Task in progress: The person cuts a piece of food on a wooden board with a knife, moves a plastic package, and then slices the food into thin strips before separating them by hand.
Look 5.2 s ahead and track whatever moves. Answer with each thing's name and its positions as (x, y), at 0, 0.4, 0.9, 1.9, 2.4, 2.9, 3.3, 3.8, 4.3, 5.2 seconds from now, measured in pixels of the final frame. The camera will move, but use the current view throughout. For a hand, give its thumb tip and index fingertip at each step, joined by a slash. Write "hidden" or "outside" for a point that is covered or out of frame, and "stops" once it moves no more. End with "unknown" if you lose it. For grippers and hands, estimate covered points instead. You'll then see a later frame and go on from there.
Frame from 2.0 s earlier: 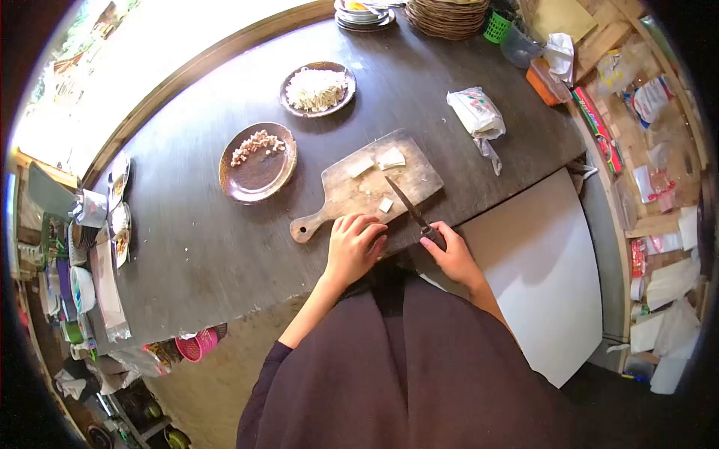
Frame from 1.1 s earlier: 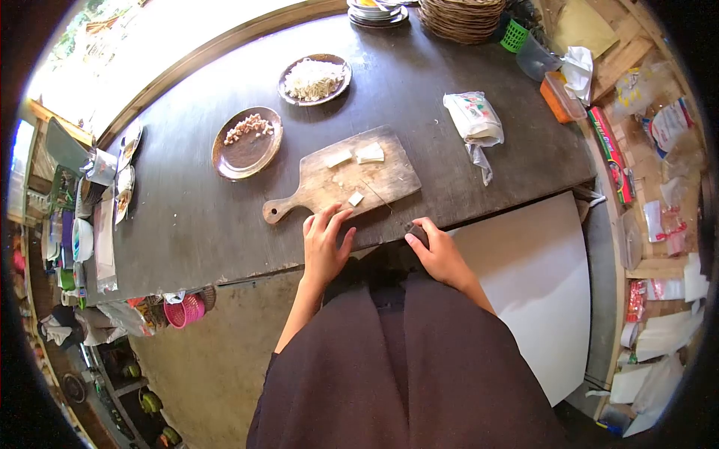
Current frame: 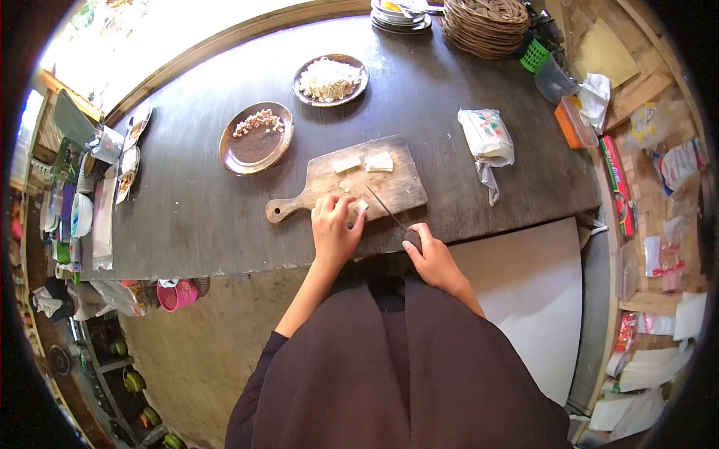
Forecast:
dark-handled kitchen knife: (394, 218) (392, 223) (388, 222) (398, 214) (465, 204) (531, 167) (529, 136) (543, 131) (570, 178) (512, 186)
printed plastic food package: (486, 136) (486, 136) (486, 136) (486, 136) (486, 136) (486, 136) (486, 133) (504, 131) (541, 164) (532, 174)
small square cheese piece: (361, 207) (360, 207) (358, 205) (360, 206) (364, 210) (448, 153) hidden hidden hidden hidden
left hand: (362, 213)/(354, 200) (359, 212)/(353, 205) (359, 210)/(351, 203) (355, 217)/(351, 207) (383, 205)/(381, 195) (471, 159)/(467, 150) (481, 149)/(469, 141) (506, 131)/(498, 129) (539, 148)/(530, 144) (479, 179)/(496, 164)
right hand: (406, 242)/(413, 227) (404, 242)/(410, 230) (402, 244)/(408, 232) (408, 240)/(413, 227) (460, 222)/(463, 216) (511, 185)/(524, 181) (508, 146)/(531, 145) (525, 142)/(545, 140) (551, 187)/(573, 190) (497, 197)/(517, 183)

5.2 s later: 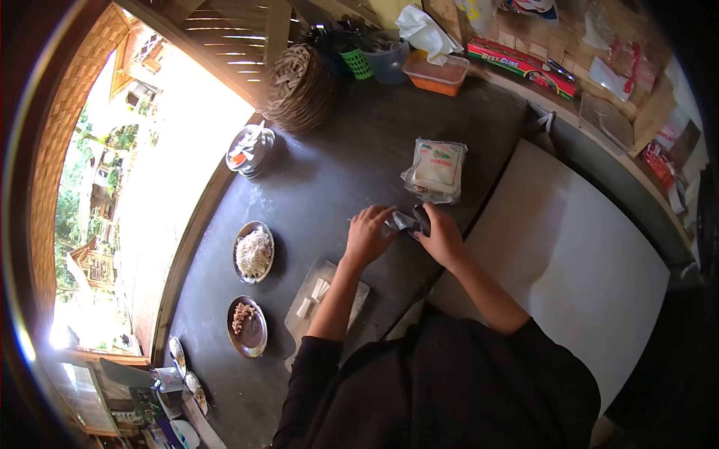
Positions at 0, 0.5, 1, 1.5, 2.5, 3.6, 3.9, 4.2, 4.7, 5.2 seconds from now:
dark-handled kitchen knife: (419, 210) (425, 187) (422, 185) (349, 256) (337, 326) (336, 340) (338, 340) (335, 343) (334, 337) (331, 343)
clear plastic wrapper scrap: (401, 221) (411, 204) stops
left hand: (393, 231)/(393, 207) (400, 212)/(399, 207) (395, 223)/(392, 212) (320, 311)/(312, 305) (331, 335)/(323, 336) (324, 342)/(317, 337) (324, 340)/(317, 337) (324, 346)/(316, 343) (328, 346)/(321, 342) (327, 347)/(322, 345)
right hand: (416, 231)/(420, 204) (422, 210)/(427, 184) (422, 212)/(426, 184) (358, 276)/(350, 256) (357, 343)/(345, 322) (357, 362)/(340, 340) (358, 361)/(338, 339) (355, 364)/(335, 342) (357, 361)/(333, 339) (354, 366)/(333, 347)

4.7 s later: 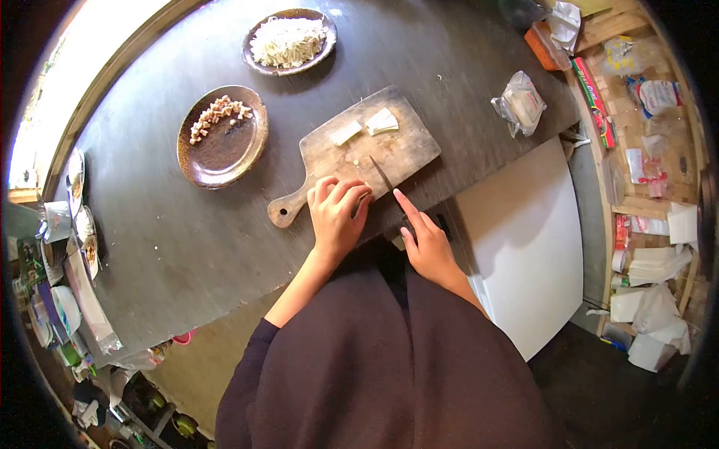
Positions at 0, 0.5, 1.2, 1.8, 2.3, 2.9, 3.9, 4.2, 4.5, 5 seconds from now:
dark-handled kitchen knife: (392, 189) (380, 195) (375, 197) (368, 191) stops
right hand: (403, 230)/(400, 190) (396, 236)/(391, 200) (392, 241)/(382, 204) (390, 235)/(372, 200) (388, 235)/(374, 202) (386, 238)/(374, 204) (392, 240)/(376, 206) (387, 236)/(374, 203) stops

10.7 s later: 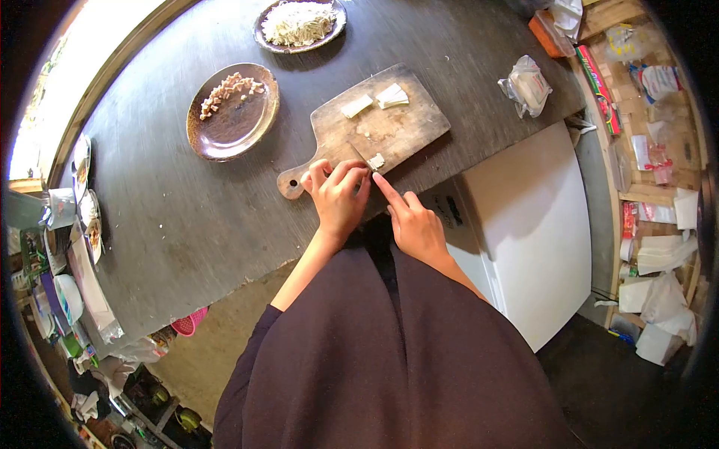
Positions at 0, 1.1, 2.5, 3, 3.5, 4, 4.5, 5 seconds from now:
dark-handled kitchen knife: (372, 171) (372, 173) (422, 136) (457, 97) (447, 85) (461, 62) stops
small square cheese piece: (376, 162) (376, 162) (401, 134) stops
pale rectangular cheese slice: (391, 95) (391, 95) (391, 95) (391, 95) (391, 90) (422, 85) (441, 94) (458, 105)
left hand: (366, 175)/(365, 175) (366, 179)/(364, 175) (365, 171)/(359, 172) (385, 103)/(380, 91) (384, 97)/(380, 92) (413, 89)/(411, 87) (440, 106)/(439, 102) (456, 119)/(460, 104)
right hand: (390, 210)/(376, 176) (387, 213)/(377, 176) (433, 175)/(425, 139) (456, 130)/(465, 83) (449, 114)/(452, 72) (441, 91)/(442, 52) (453, 88)/(451, 52) (471, 100)/(466, 60)

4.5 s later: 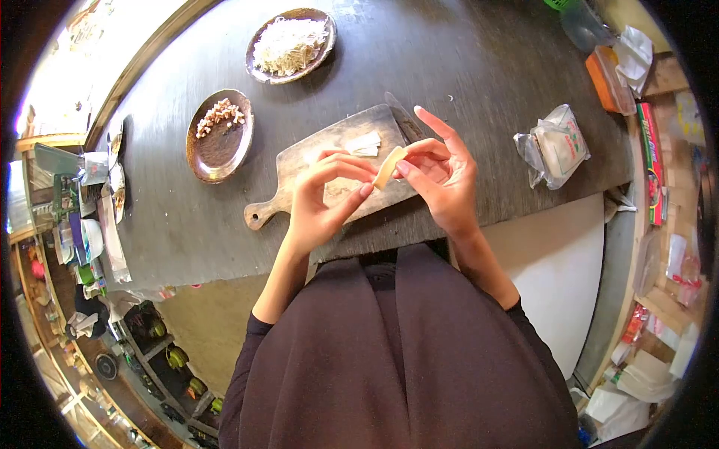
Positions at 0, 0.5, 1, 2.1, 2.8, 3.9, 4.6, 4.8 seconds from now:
dark-handled kitchen knife: (408, 127) (408, 127) (408, 127) (408, 127) (408, 127) (408, 127) (430, 148) (416, 181)
pale rectangular cheese slice: (388, 167) (397, 189) (395, 205) (398, 198) (399, 192) (385, 191) (305, 194) (323, 207)
left hand: (371, 189)/(371, 183) (384, 210)/(384, 197) (388, 215)/(383, 205) (391, 206)/(386, 197) (395, 201)/(395, 188) (380, 197)/(377, 192) (300, 199)/(297, 195) (317, 215)/(315, 209)
right hand: (399, 165)/(414, 110) (407, 191)/(421, 129) (403, 209)/(421, 144) (407, 206)/(434, 140) (412, 196)/(440, 136) (423, 173)/(433, 130) (444, 173)/(450, 149) (426, 203)/(432, 177)

